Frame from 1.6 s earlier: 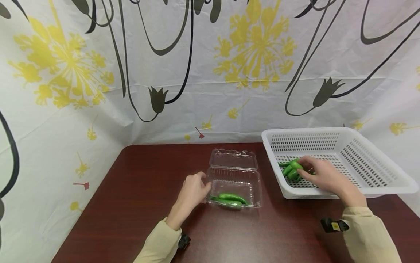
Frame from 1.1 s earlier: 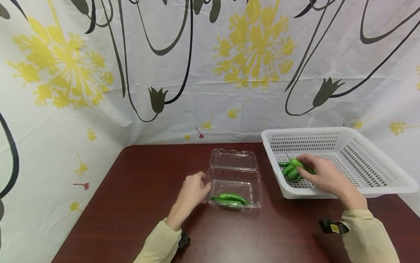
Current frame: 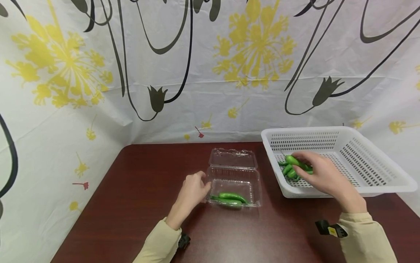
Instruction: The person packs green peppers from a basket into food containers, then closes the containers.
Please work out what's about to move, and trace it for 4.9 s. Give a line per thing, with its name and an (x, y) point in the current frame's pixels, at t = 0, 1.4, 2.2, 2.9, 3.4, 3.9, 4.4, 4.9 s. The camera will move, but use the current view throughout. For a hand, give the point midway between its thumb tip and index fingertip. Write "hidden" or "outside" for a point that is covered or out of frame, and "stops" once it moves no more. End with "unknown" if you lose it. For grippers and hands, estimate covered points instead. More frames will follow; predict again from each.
green pepper: (296, 162) (277, 164) (269, 166) (262, 169) (257, 171) (253, 173) (247, 176) (243, 180)
right hand: (295, 163) (275, 165) (267, 167) (260, 169) (255, 171) (251, 173) (246, 176) (243, 180)

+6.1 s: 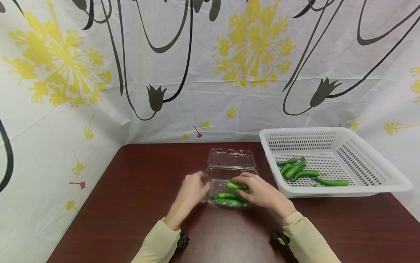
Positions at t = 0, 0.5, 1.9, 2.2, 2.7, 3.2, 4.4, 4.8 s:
right hand: (237, 187) (235, 189) (237, 190) (236, 189) (237, 189) (237, 188) (245, 175) (246, 173)

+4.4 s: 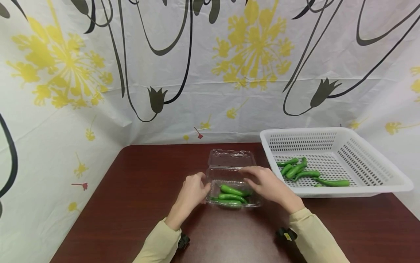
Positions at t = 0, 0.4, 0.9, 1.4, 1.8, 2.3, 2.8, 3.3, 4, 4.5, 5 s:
right hand: (245, 175) (247, 173) (251, 171) (256, 169) (261, 167) (267, 166) (272, 165) (277, 164) (282, 165) (284, 165) (285, 166)

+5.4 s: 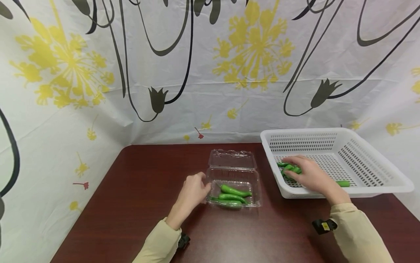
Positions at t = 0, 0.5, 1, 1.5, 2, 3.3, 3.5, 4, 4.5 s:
right hand: (286, 167) (286, 170) (287, 175) (290, 176) (293, 179) (301, 184) (301, 183) (297, 181) (295, 178)

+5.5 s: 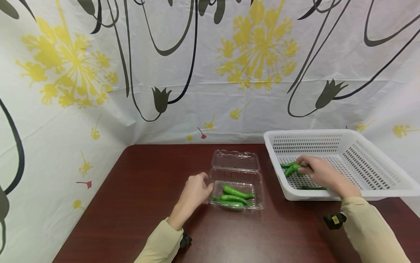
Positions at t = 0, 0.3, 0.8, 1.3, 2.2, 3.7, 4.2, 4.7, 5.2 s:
green pepper: (305, 166) (304, 164) (303, 164) (301, 164) (299, 162) (287, 162) (281, 163) (278, 164) (272, 165)
right hand: (300, 168) (301, 165) (301, 165) (300, 164) (298, 162) (287, 163) (282, 164) (278, 165) (272, 167)

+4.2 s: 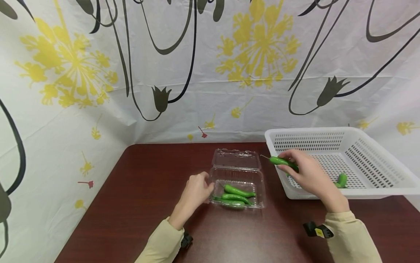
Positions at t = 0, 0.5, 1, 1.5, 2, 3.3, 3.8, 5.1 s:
green pepper: (282, 161) (279, 163) (273, 164) (268, 166) (264, 167) (250, 172) (247, 175) (239, 182)
right hand: (283, 163) (279, 164) (273, 165) (268, 167) (264, 168) (252, 173) (249, 175) (242, 183)

